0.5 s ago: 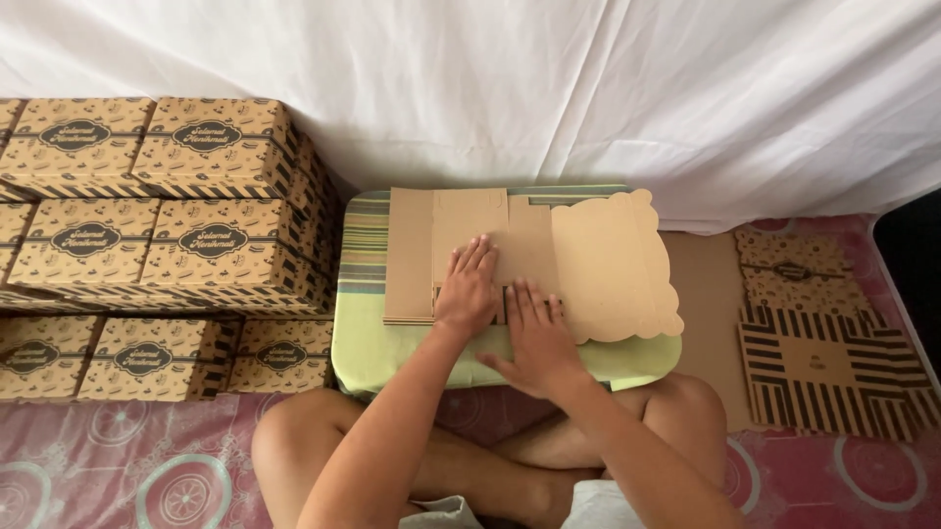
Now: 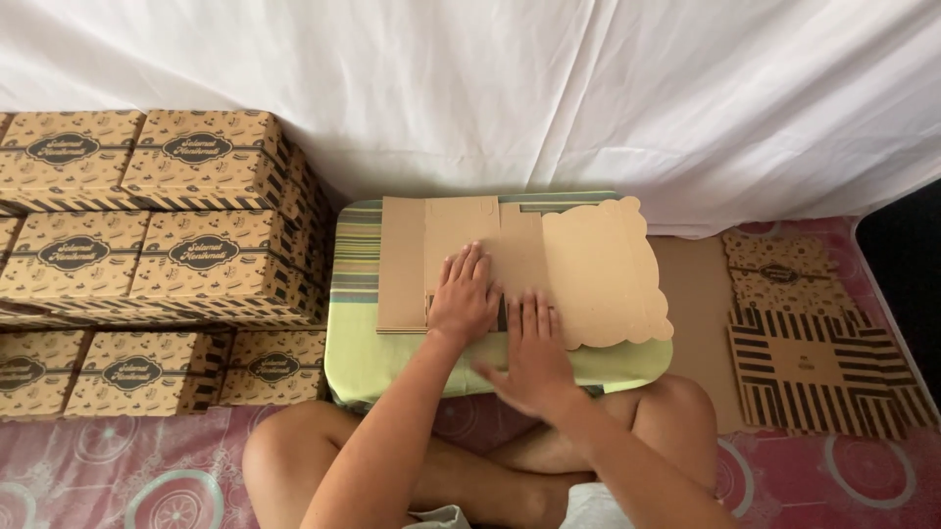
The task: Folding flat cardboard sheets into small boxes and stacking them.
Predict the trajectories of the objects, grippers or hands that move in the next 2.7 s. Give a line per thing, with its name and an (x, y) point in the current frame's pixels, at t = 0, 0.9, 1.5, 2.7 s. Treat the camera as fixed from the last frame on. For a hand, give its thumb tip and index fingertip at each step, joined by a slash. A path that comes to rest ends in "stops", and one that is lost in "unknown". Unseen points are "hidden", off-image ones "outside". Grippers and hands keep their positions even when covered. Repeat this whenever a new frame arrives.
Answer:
flat brown cardboard box blanks with scalloped flap: (519, 270) (516, 272) (511, 266) (494, 282)
left hand: (498, 285)/(487, 259) (482, 285)/(482, 258) (486, 272)/(477, 257) (544, 365)/(539, 327)
right hand: (475, 369)/(516, 302) (457, 396)/(498, 325) (462, 383)/(485, 316) (619, 366)/(616, 340)

